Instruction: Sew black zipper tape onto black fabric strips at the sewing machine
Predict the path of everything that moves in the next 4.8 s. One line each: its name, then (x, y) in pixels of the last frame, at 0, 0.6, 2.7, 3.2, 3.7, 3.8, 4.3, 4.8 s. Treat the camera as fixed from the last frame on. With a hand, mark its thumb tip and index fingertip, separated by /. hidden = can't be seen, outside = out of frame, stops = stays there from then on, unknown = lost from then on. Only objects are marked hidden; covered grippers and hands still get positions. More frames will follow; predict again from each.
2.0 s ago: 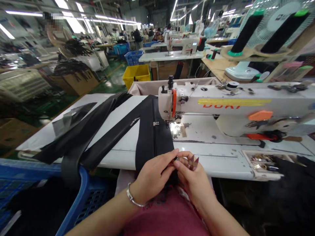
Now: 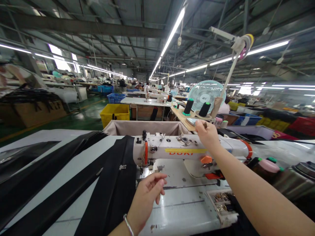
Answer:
left hand: (164, 179)/(166, 178) (151, 187)/(153, 188) unknown
right hand: (189, 130)/(190, 139) (190, 140)/(186, 135) (185, 136)/(188, 137) (185, 137)/(189, 137) (187, 138)/(189, 139) (187, 136)/(189, 138) (190, 136)/(187, 136) unknown

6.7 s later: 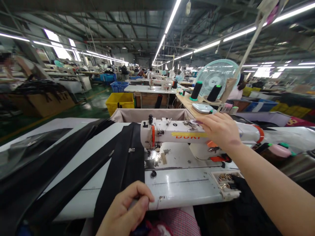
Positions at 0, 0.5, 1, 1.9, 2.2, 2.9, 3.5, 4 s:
thread snips: hidden (153, 214) (163, 200) (177, 180) (178, 174) hidden hidden hidden
metal bobbin case: (153, 174) (153, 174) (153, 175) (152, 179) (151, 181) (141, 178) (138, 181) (141, 195)
bobbin wound with black thread: hidden hidden hidden (154, 178) (153, 180) (163, 178) (171, 176) (145, 192)
left hand: (148, 192)/(149, 199) (150, 175)/(150, 179) (157, 181)/(157, 170) (152, 179)/(151, 176) (152, 181)/(149, 178) (142, 181)/(141, 172) (141, 186)/(140, 177) (144, 201)/(145, 187)
right hand: (204, 124)/(198, 119) (154, 198)/(144, 191) unknown

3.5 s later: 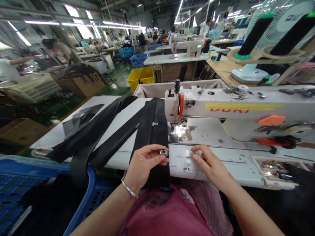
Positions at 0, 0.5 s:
metal bobbin case: (163, 152) (166, 165)
bobbin wound with black thread: (198, 153) (170, 163)
left hand: (166, 156)/(165, 149) (169, 170)/(170, 159)
right hand: (194, 157)/(193, 155) (175, 162)/(172, 164)

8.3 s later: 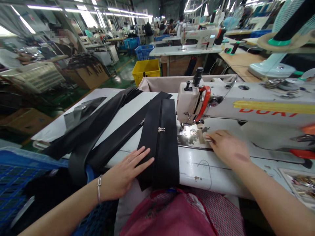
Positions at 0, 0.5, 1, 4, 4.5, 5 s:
black fabric panel with zipper: (159, 144) (176, 149) (184, 150) (184, 146) stops
thread snips: (210, 140) (193, 143) (192, 145) hidden hidden (220, 152)
left hand: (133, 173)/(156, 161) (162, 153)/(176, 144) (170, 145)/(183, 137) (169, 144)/(184, 140) (169, 143)/(184, 140) (169, 147)/(184, 141)
right hand: (205, 141)/(200, 136) (191, 141)/(188, 136) (189, 142)/(185, 137) unknown

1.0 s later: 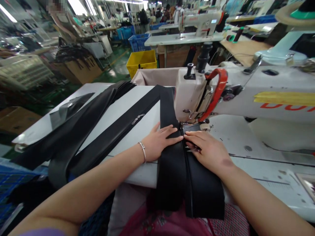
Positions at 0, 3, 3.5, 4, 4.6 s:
thread snips: (193, 148) hidden hidden (229, 159) (191, 145)

